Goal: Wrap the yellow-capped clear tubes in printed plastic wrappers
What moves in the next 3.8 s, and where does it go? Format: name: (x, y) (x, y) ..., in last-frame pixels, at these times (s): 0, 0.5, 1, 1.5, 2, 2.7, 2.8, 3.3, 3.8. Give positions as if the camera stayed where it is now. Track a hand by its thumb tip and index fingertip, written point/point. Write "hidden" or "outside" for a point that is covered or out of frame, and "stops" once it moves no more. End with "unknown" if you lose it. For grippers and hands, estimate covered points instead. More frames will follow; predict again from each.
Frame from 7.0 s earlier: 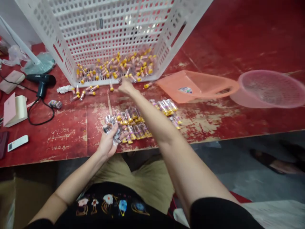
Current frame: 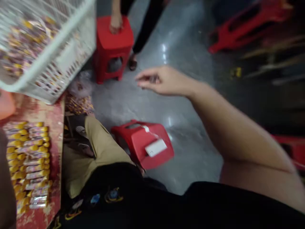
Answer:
bunch of printed plastic wrappers: hidden (79, 169) (78, 202) (78, 204) (60, 211) (62, 214) (63, 211) (59, 215) (44, 222)
yellow-capped clear tube: hidden hidden (93, 199) (100, 190) (84, 191) (73, 202) (73, 200) (63, 204) (49, 212)
printed plastic wrapper: hidden (89, 161) (80, 196) (88, 192) (68, 196) (71, 203) (71, 201) (59, 206) (45, 214)
right hand: (153, 77)/(148, 87) (112, 158)/(109, 148) (84, 204)/(87, 190) (91, 189)/(91, 180) (82, 196)/(77, 189) (83, 202)/(69, 199) (82, 200)/(67, 196) (68, 199)/(62, 199) (54, 211)/(46, 211)

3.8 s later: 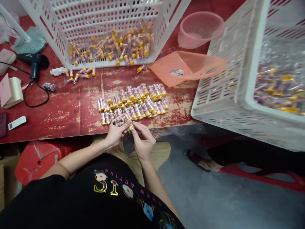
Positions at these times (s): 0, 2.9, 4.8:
bunch of printed plastic wrappers: (119, 122) (180, 202) (185, 192)
white power bank: hidden outside (179, 195)
left hand: (133, 121)/(126, 114) (179, 219)/(176, 209) (196, 211)/(179, 194)
right hand: (133, 129)/(133, 123) outside/(146, 228) (185, 214)/(182, 210)

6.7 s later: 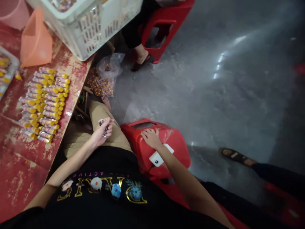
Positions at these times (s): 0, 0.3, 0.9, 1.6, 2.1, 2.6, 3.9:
bunch of printed plastic wrappers: (103, 125) (93, 128) (41, 165) (7, 163) (16, 189) (24, 182) (34, 152)
red plastic stool with taped cracks: (158, 148) (154, 155) hidden hidden hidden hidden hidden
yellow-capped clear tube: hidden hidden hidden (26, 156) (29, 162) (33, 159) (43, 142)
printed plastic wrapper: hidden hidden (47, 157) hidden hidden (25, 173) (41, 141)
left hand: (112, 119)/(115, 121) (94, 119)/(97, 118) (37, 157)/(49, 158) (6, 157)/(3, 157) (6, 185)/(17, 183) (14, 178)/(26, 175) (35, 142)/(39, 134)
right hand: (143, 134)/(142, 135) (126, 126)/(126, 126) (44, 154)/(54, 155) (19, 151)/(12, 151) (28, 162)/(27, 158) (35, 163)/(34, 161) (52, 141)/(37, 142)

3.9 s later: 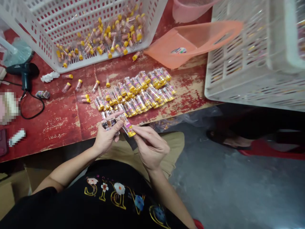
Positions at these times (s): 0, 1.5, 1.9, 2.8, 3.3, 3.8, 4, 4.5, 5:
bunch of printed plastic wrappers: (109, 123) (71, 116) (84, 115) (101, 111) (102, 112) (104, 113) (105, 112) (117, 113) (127, 116)
yellow-capped clear tube: (85, 101) (79, 109) (102, 113) (133, 116) (138, 123) (136, 122) (138, 129) (140, 121) (145, 119)
printed plastic wrapper: hidden hidden (91, 109) (105, 109) (114, 109) (116, 109) (120, 114) (135, 115) (143, 116)
left hand: (124, 121)/(124, 113) (69, 107)/(75, 108) (84, 106)/(90, 107) (114, 105)/(107, 99) (118, 108)/(107, 96) (115, 105)/(108, 98) (117, 106)/(108, 98) (130, 110)/(121, 100) (144, 115)/(136, 105)
right hand: (133, 133)/(133, 128) (84, 110)/(81, 111) (91, 113)/(96, 113) (132, 111)/(130, 107) (128, 119)/(133, 113) (136, 120)/(135, 118) (133, 128)/(137, 120) (140, 131)/(136, 116) (150, 127)/(149, 118)

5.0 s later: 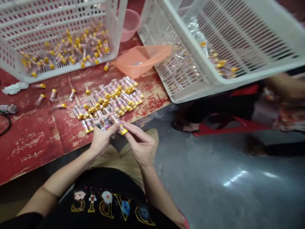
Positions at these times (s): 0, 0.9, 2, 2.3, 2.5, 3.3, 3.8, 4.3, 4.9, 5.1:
bunch of printed plastic wrappers: (104, 124) (89, 122) (90, 128) (102, 129) (102, 130) (100, 126) (103, 125) (103, 128) (98, 124) (97, 125)
yellow-capped clear tube: (119, 125) (126, 109) hidden hidden hidden hidden hidden hidden hidden hidden
yellow-capped clear tube: (60, 106) (60, 106) (121, 130) (124, 128) (125, 125) (134, 124) (134, 127) (129, 127) (123, 128) (117, 129)
printed plastic wrapper: (117, 123) (124, 108) hidden hidden hidden hidden hidden hidden hidden hidden
printed plastic wrapper: hidden hidden hidden (108, 125) (110, 123) (120, 117) (118, 120) (112, 118) (112, 122) (112, 124)
left hand: (118, 122)/(111, 113) (94, 115)/(96, 112) (94, 116)/(96, 119) (108, 119)/(109, 117) (108, 121)/(108, 120) (106, 114)/(109, 121) (115, 117)/(109, 121) (112, 113)/(106, 118) (112, 117)/(106, 120) (111, 119)/(106, 122)
right hand: (125, 132)/(122, 124) (125, 113)/(125, 109) (108, 132)/(107, 126) (109, 127)/(113, 127) (110, 126)/(115, 122) (124, 115)/(123, 117) (120, 118)/(119, 120) unknown

